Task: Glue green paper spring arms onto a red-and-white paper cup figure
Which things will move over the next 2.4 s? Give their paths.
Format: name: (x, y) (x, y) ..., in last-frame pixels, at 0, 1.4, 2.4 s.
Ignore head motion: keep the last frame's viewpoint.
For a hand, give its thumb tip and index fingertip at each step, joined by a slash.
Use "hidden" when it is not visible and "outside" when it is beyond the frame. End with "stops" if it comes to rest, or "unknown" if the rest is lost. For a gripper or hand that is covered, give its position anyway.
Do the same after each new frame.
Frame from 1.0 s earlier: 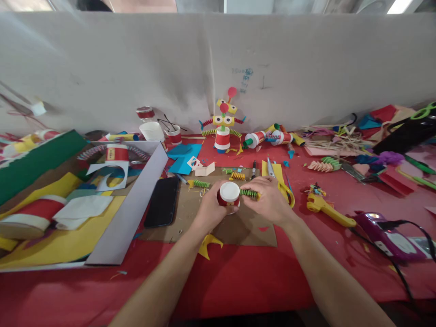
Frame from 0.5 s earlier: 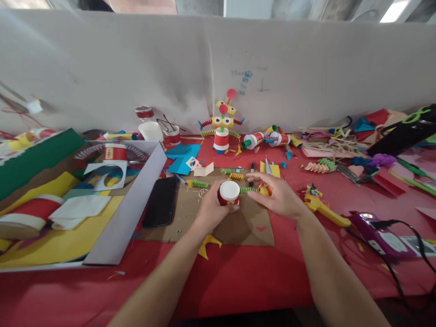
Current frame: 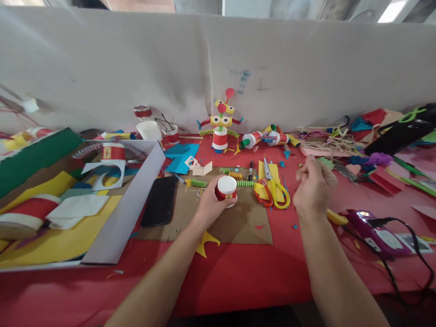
left hand: (234, 199)/(227, 178) (238, 199)/(237, 180) (232, 196)/(235, 181)
right hand: (311, 156)/(306, 173) (248, 185)/(247, 185) (255, 169)/(254, 171)

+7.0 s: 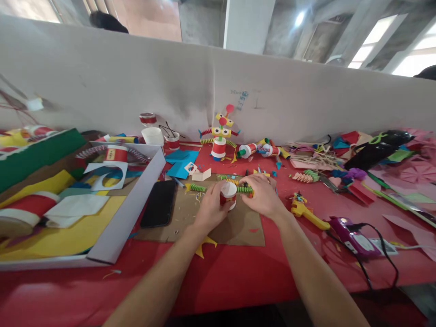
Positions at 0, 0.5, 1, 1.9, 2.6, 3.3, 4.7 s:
green paper spring arm: (197, 188) (197, 188) (197, 188) (201, 190) (200, 178) (208, 188) (213, 187)
left hand: (231, 200)/(228, 182) (231, 200)/(230, 184) (231, 199)/(229, 183) (194, 188)/(203, 179) (206, 179)/(203, 177) (217, 192)/(215, 188) (218, 193)/(218, 187)
right hand: (243, 193)/(239, 185) (242, 193)/(239, 187) (241, 191)/(237, 189) (267, 177)/(261, 181) (286, 191)/(279, 191) (319, 239)/(315, 229) unknown

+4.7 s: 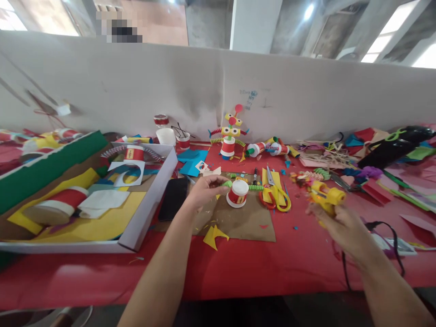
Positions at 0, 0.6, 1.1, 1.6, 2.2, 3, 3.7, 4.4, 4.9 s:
yellow hot glue gun: hidden (266, 199) (265, 200) (265, 197) (284, 193) (308, 203) stops
left hand: (230, 188)/(230, 183) (232, 191)/(231, 185) (232, 192)/(231, 187) (231, 192)/(231, 186) (226, 186)/(223, 182) (226, 189)/(229, 185) (227, 190)/(233, 185) (229, 191)/(234, 185) (185, 160)/(205, 164)

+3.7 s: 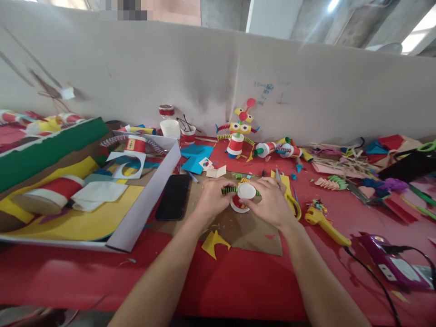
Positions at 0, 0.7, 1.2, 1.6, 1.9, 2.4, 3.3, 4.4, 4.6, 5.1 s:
left hand: (232, 193)/(238, 188) (234, 194)/(239, 188) (187, 156)/(210, 162) (179, 150)/(205, 158) (224, 178)/(224, 172) (233, 192)/(238, 189) (234, 192)/(243, 189) (180, 155)/(205, 159) (188, 156)/(198, 161) (210, 167)/(210, 164)
right hand: (241, 199)/(245, 186) (242, 198)/(245, 186) (241, 199)/(247, 180) (286, 178)/(284, 170) (258, 192)/(262, 178) (244, 197)/(245, 185) (243, 197)/(246, 188) (256, 189)/(259, 178) (304, 173)/(292, 181) (310, 173)/(299, 173)

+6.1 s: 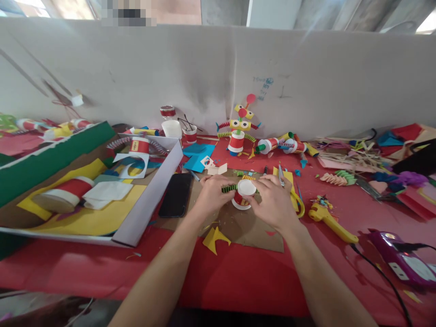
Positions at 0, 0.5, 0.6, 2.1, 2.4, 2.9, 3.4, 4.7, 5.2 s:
yellow paper scrap: (215, 238) (215, 238) (215, 238) (215, 238) (215, 238) (220, 242) (207, 220) (196, 247) hidden
left hand: (234, 191)/(241, 185) (234, 191)/(241, 187) (233, 191)/(241, 187) (174, 171)/(170, 160) (204, 207)/(212, 203) (212, 243)/(221, 240) (197, 225)/(205, 213) (178, 260)/(193, 241) unknown
right hand: (246, 193)/(248, 186) (247, 194)/(249, 187) (247, 194)/(249, 187) (294, 221)/(301, 242) (284, 247)/(287, 265) (279, 242)/(282, 255) (275, 244)/(281, 259) (278, 241)/(276, 250) (284, 251)/(278, 265)

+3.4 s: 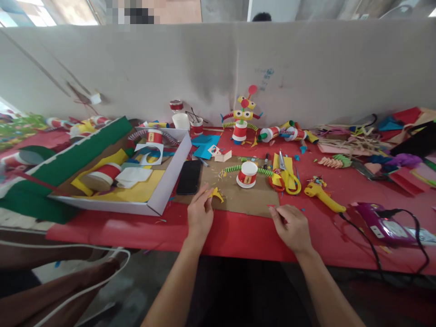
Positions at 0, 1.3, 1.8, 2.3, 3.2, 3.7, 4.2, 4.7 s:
yellow paper scrap: (216, 194) (208, 214) hidden hidden hidden hidden hidden hidden
left hand: (207, 198)/(214, 189) (194, 223)/(205, 211) unknown
right hand: (271, 210)/(276, 221) (274, 208)/(273, 216) (279, 216)/(274, 226) (270, 213)/(271, 220) (245, 173)/(247, 162) (245, 171)/(245, 162) (243, 181)/(238, 176) (244, 209)/(238, 210)

